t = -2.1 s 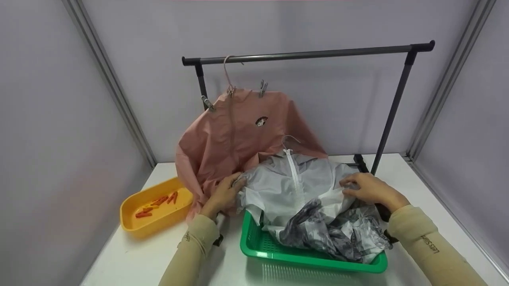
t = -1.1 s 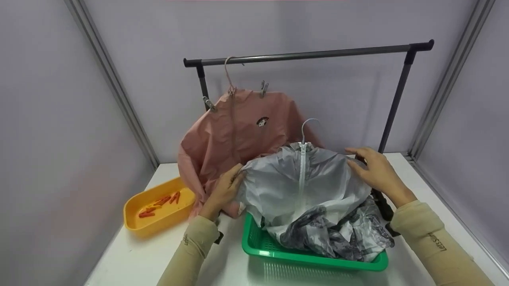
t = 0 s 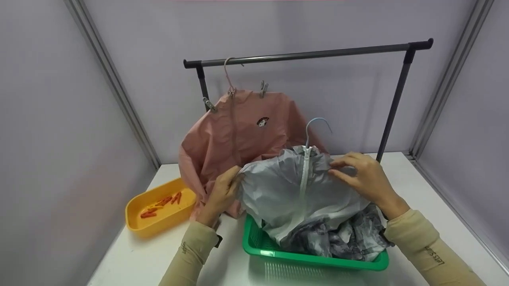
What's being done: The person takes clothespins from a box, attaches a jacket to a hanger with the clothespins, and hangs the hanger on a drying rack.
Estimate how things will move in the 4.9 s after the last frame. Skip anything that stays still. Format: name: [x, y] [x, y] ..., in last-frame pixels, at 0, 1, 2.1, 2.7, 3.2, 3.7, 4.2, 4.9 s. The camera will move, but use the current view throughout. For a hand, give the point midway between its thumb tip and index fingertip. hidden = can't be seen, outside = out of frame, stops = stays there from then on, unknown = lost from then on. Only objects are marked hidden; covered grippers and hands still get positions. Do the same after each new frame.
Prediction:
light blue hanger: [308, 145] [304, 145] [309, 139] [302, 146] [296, 150] [291, 150] [295, 156] [291, 156]
left hand: [242, 177] [240, 176] [237, 172] [233, 182] [235, 183] [232, 182] [234, 185] [234, 188]
right hand: [330, 170] [327, 178] [333, 155] [330, 159] [326, 163] [341, 167] [346, 172] [345, 173]

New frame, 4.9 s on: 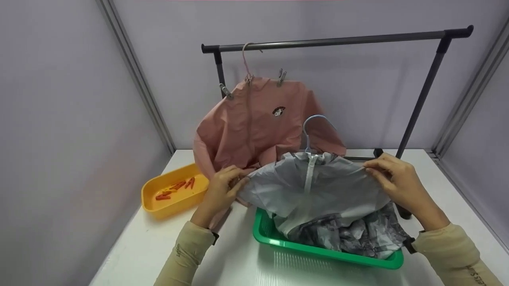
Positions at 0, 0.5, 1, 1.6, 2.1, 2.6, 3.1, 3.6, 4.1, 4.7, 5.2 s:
left hand: [248, 178] [237, 177] [210, 173] [185, 172] [178, 179] [176, 189] [177, 195] [175, 193] [177, 195] [174, 199] [176, 202]

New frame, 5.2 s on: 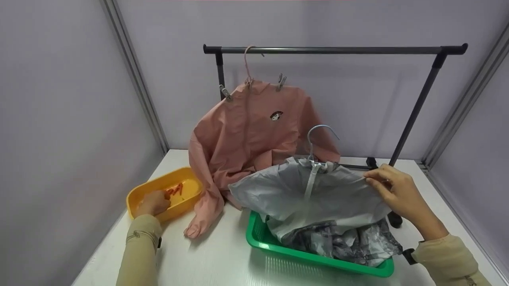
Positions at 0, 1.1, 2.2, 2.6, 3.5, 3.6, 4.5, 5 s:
red clothespin: [169, 192] [168, 192] [170, 183] [179, 179] [199, 171] [202, 171] [240, 171] [259, 170]
left hand: [167, 203] [167, 194] [167, 184] [173, 181] [193, 174] [196, 173] [232, 171] [252, 170]

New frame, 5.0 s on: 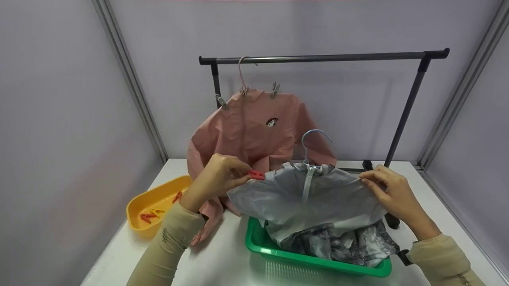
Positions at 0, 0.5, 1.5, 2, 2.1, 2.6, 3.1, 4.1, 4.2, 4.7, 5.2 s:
red clothespin: [256, 175] [265, 175] stops
left hand: [249, 176] [258, 174] [263, 176] [264, 176] [264, 177] [264, 176] [263, 174] [260, 176] [258, 176] [249, 171] [239, 169]

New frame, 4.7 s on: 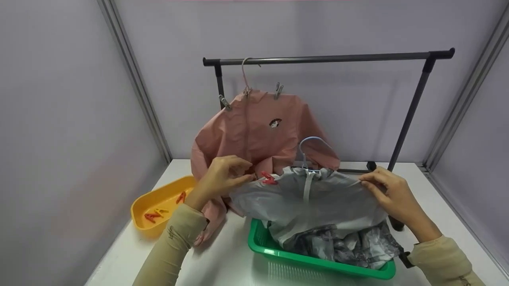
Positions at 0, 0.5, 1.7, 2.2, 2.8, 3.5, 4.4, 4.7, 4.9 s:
left hand: [251, 173] [242, 171] [210, 170] [192, 176] [184, 193] [187, 201] [183, 199] stops

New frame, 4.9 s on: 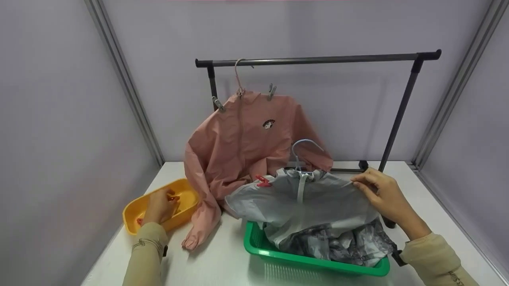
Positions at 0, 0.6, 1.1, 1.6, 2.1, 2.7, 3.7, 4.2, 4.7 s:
light blue hanger: [297, 164] [297, 165] [298, 165] [297, 164] [293, 164] [292, 164] [287, 167] [287, 163] [286, 161]
red clothespin: [173, 198] [175, 194] [165, 184] [182, 180] [230, 186] [267, 188] [292, 180] [297, 175] [304, 170]
left hand: [175, 199] [174, 195] [160, 186] [174, 183] [218, 184] [258, 183] [286, 176] [287, 171] [292, 165]

